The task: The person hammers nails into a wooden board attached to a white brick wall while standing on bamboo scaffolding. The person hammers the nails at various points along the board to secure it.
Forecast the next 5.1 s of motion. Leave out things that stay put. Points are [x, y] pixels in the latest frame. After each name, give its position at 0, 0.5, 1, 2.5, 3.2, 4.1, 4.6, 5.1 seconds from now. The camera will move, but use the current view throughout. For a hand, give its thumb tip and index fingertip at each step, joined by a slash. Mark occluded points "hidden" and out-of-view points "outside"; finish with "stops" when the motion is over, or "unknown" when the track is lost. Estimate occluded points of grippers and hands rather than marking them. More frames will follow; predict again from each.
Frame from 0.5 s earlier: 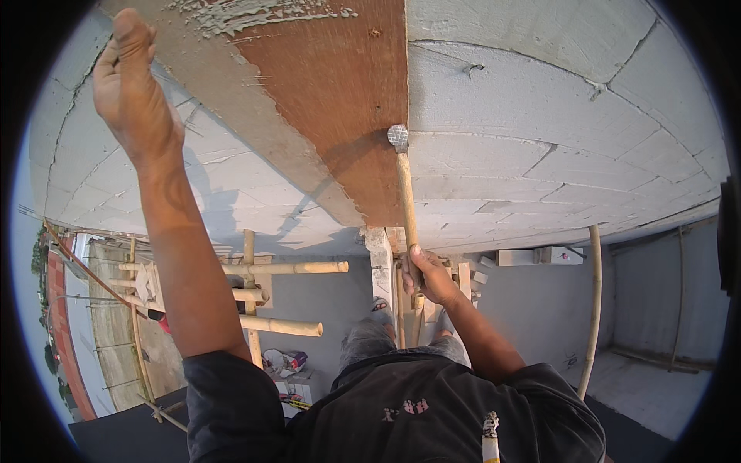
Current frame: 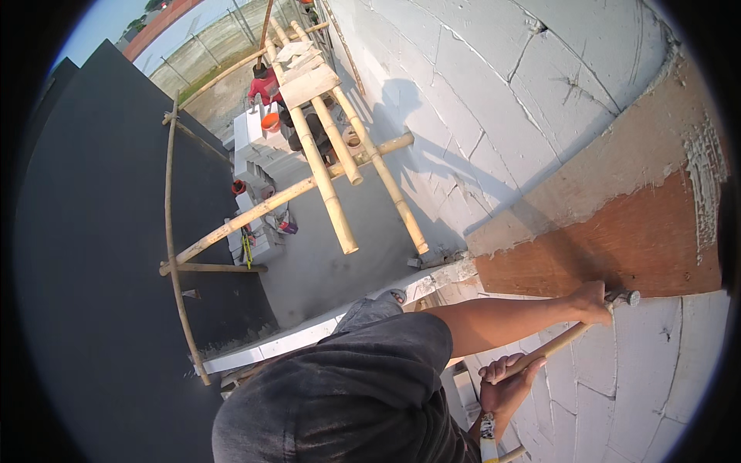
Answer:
claw hammer with wooden handle: [564, 338] [577, 339] [580, 340] [531, 334] [507, 325] [504, 274] [532, 202] [527, 192]
bunch of dark metal nails: hidden hidden hidden hidden [492, 286] [496, 210] hidden hidden
left hand: [605, 325]/[597, 313] [609, 322]/[602, 314] [610, 322]/[603, 317] [554, 302]/[543, 297] [491, 267]/[501, 276] [506, 210]/[502, 217] [558, 200]/[550, 191] [557, 194]/[546, 190]
right hand: [548, 363]/[514, 363] [565, 359]/[534, 377] [568, 362]/[540, 380] [520, 377]/[508, 382] [507, 373]/[502, 374] [470, 288]/[470, 295] [494, 225]/[495, 232] [494, 218]/[494, 227]

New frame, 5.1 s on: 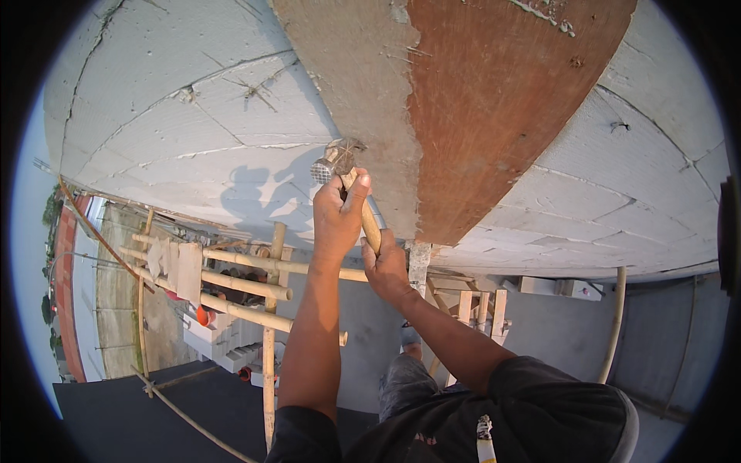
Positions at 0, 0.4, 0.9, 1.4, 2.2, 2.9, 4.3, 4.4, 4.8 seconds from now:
claw hammer with wooden handle: [357, 197] [362, 198] [362, 207] [353, 214] [334, 217] [316, 218] [454, 271] [452, 267] [428, 261]
left hand: [369, 176]/[364, 178] [378, 177]/[370, 180] [373, 175]/[364, 192] [370, 177]/[358, 166] [359, 170]/[360, 174] [335, 144]/[357, 176] [408, 331]/[416, 338] [417, 347]/[414, 350] [422, 358]/[423, 365]
right hand: [365, 242]/[376, 242] [361, 243]/[372, 240] [360, 257]/[371, 261] [342, 275]/[353, 289] [309, 324]/[312, 339] [222, 346]/[231, 372] [447, 289]/[453, 289] [441, 281]/[449, 284] [423, 253]/[426, 271]

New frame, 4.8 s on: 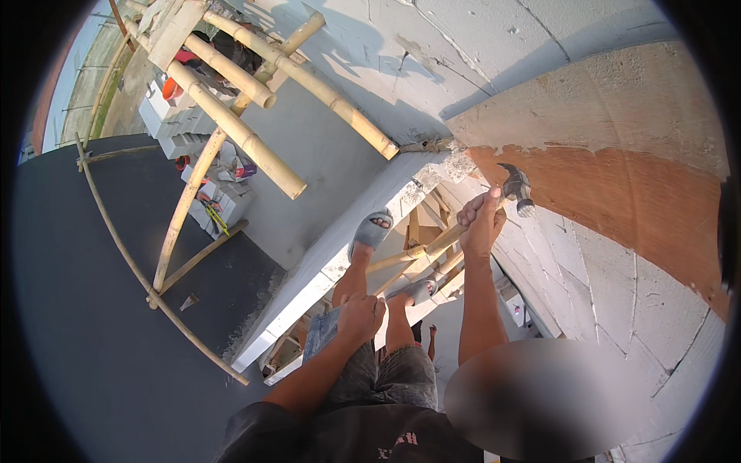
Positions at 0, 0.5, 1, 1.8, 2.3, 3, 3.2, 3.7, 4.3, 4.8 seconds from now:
claw hammer with wooden handle: [492, 203] [482, 178] [486, 136] [454, 145] [424, 199] [448, 222] [448, 223] [476, 225] [497, 159] [491, 143]
left hand: [383, 298]/[376, 301] [380, 299]/[375, 280] [368, 299]/[358, 296] [350, 294]/[344, 282] [340, 285]/[337, 271] [338, 281]/[338, 266] [336, 281]/[337, 264] [368, 290]/[354, 289] [376, 300]/[370, 291] [377, 291]/[367, 283]
right hand: [497, 189]/[478, 210] [508, 169]/[477, 173] [486, 124]/[478, 131] [467, 143]/[436, 144] [431, 203]/[414, 204] [454, 223]/[433, 223] [455, 224]/[436, 222] [479, 208]/[466, 207] [507, 143]/[482, 150] [491, 121]/[478, 126]

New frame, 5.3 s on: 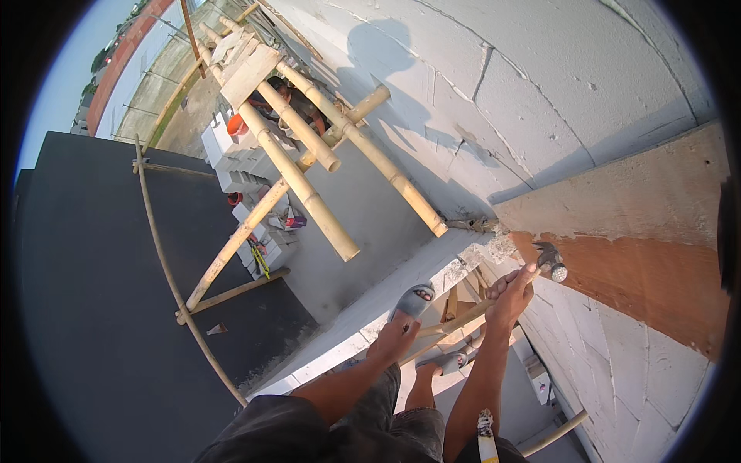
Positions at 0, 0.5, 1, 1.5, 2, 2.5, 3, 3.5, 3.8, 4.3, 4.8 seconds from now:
claw hammer with wooden handle: [515, 286] [512, 276] [516, 255] [522, 257] [522, 251] [516, 260] [515, 261] [518, 262] [517, 260] [495, 258] [486, 260]
left hand: [414, 325]/[407, 331] [485, 307]/[481, 303] [518, 300]/[511, 267] [523, 308]/[513, 272] [530, 295]/[516, 263] [502, 317]/[505, 284] [503, 317]/[496, 289] [490, 320]/[488, 297] [479, 321]/[477, 301] [549, 223]/[532, 195] [542, 218]/[535, 203]
right hand: [533, 262]/[508, 281] [555, 241]/[538, 246] [534, 222]/[531, 226] [534, 219]/[531, 228] [534, 216]/[531, 225] [535, 217]/[532, 231] [531, 218]/[526, 233] [526, 226]/[518, 235] [484, 265]/[483, 273] [465, 270]/[466, 270] [455, 269]/[451, 270]

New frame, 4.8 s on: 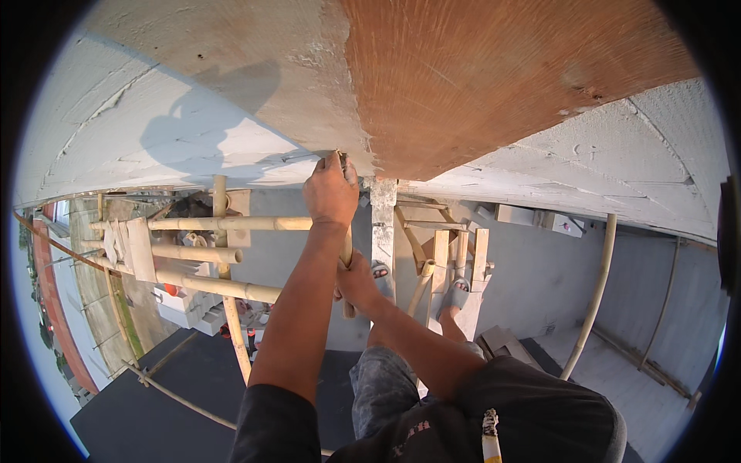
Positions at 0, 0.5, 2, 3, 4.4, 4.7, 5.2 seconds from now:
claw hammer with wooden handle: [345, 231] [352, 234] [538, 237] [691, 219] hidden hidden hidden
left hand: [350, 161]/[338, 156] [354, 166]/[340, 159] [289, 180]/[304, 176] outside/[160, 20] outside/[167, 3] unknown
right hand: [333, 259]/[336, 260] [344, 262]/[347, 262] [517, 281]/[525, 286] [648, 272]/[633, 275] unknown

